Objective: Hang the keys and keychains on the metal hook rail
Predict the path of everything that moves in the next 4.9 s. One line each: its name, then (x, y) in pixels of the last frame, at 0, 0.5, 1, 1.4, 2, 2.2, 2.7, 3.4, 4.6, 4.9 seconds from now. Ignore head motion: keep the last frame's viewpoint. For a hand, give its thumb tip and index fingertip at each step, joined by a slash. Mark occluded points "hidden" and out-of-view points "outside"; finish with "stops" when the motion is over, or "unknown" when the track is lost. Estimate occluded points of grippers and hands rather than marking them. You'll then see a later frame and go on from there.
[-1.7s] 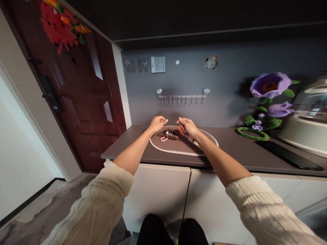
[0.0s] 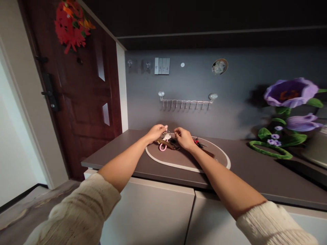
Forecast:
keychain with pink loop strap: (165, 140) (164, 136) (167, 135) (169, 136) (174, 136) (175, 135) (175, 134) (168, 121) (164, 116) (164, 117)
left hand: (169, 126)/(166, 132) (164, 119)/(164, 124) (166, 121)/(167, 124) (168, 122)/(168, 125) (167, 121)/(167, 124) (169, 124)/(168, 125) (173, 127)/(172, 127) (160, 119)/(161, 122) (154, 122)/(156, 124) (155, 123)/(157, 125)
right hand: (176, 133)/(173, 132) (175, 129)/(173, 127) (171, 131)/(170, 129) (172, 130)/(171, 129) (175, 126)/(174, 127) (176, 125)/(175, 127) (175, 126)/(174, 128) (171, 116)/(172, 119) (167, 111)/(165, 110) (171, 115)/(170, 113)

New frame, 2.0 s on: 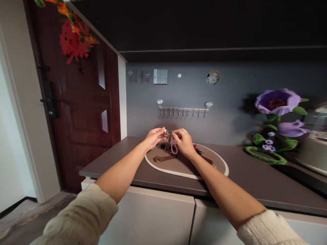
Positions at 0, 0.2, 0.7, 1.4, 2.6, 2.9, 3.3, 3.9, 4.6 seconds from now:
keychain with pink loop strap: (172, 143) (173, 142) (173, 141) (167, 129) (163, 123) stops
left hand: (165, 128)/(166, 131) (167, 131)/(167, 132) (171, 134)/(171, 134) (158, 126)/(160, 129) (153, 129)/(155, 131) (154, 130)/(156, 132) (160, 135)/(161, 136) (165, 147)/(167, 146) (164, 140)/(165, 142)
right hand: (174, 133)/(172, 134) (174, 132)/(173, 133) (173, 133)/(173, 135) (169, 124)/(170, 126) (165, 118)/(164, 117) (169, 122)/(168, 120) (174, 130)/(174, 128) (173, 143)/(170, 143) (170, 144)/(169, 144)

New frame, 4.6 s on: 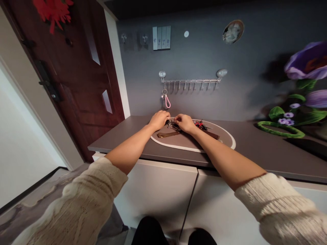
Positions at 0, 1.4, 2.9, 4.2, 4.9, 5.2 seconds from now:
key bunch with black fob: (171, 124) (172, 120) (170, 94) stops
right hand: (175, 121)/(174, 121) (174, 114)/(175, 116) (172, 88)/(171, 89) (178, 99)/(177, 101) (178, 120)/(175, 120) (177, 120)/(174, 119)

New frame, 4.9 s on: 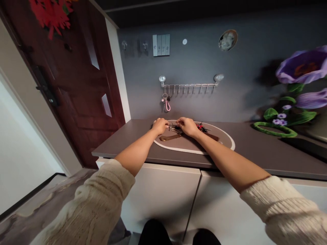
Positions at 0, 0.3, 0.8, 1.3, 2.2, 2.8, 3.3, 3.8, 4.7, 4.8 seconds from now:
small silver key set: (172, 128) (172, 128) (171, 126) (172, 123) (173, 115) (177, 119) (180, 116) (176, 100) stops
left hand: (168, 126)/(169, 125) (168, 126)/(169, 127) (166, 121)/(168, 124) (169, 117)/(170, 119) (169, 116)/(172, 117) (172, 118)/(175, 119) (171, 118)/(171, 122) stops
right hand: (179, 123)/(176, 123) (178, 123)/(175, 122) (178, 123)/(175, 122) (175, 121)/(174, 121) (179, 115)/(177, 115) (181, 114)/(179, 116) (183, 110)/(181, 112) (180, 94)/(178, 96) (178, 96)/(176, 97) (178, 96)/(176, 97)

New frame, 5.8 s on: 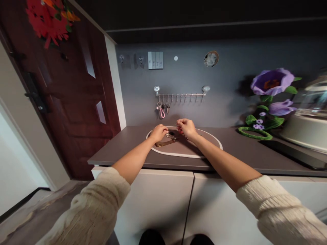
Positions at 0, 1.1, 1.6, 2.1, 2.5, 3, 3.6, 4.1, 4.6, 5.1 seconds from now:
black-headed key: (171, 134) (171, 132) (171, 127) (172, 126) (173, 126) (173, 125) (177, 117) (175, 104) (173, 106) (173, 107)
left hand: (168, 131)/(169, 132) (167, 129)/(167, 132) (167, 126)/(168, 127) (168, 124)/(169, 126) (166, 123)/(167, 126) (167, 126)/(168, 129) (169, 129)/(169, 132) stops

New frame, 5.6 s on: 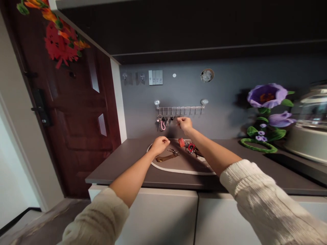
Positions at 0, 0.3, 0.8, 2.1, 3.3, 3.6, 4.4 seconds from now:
keychain with brown leather strap: (166, 158) (166, 158) (169, 158) (181, 152) (183, 141) (182, 131) (177, 123)
left hand: (169, 142)/(169, 144) (173, 146)/(174, 147) (178, 152)/(181, 153) (177, 139)/(174, 139) (172, 136)/(173, 139) (171, 137)/(172, 140) (171, 138)/(172, 141)
right hand: (178, 119)/(176, 120) (181, 130)/(179, 131) (185, 146)/(182, 150) (180, 140)/(178, 140) (182, 132)/(183, 135) (181, 123)/(183, 124) (179, 115)/(178, 115)

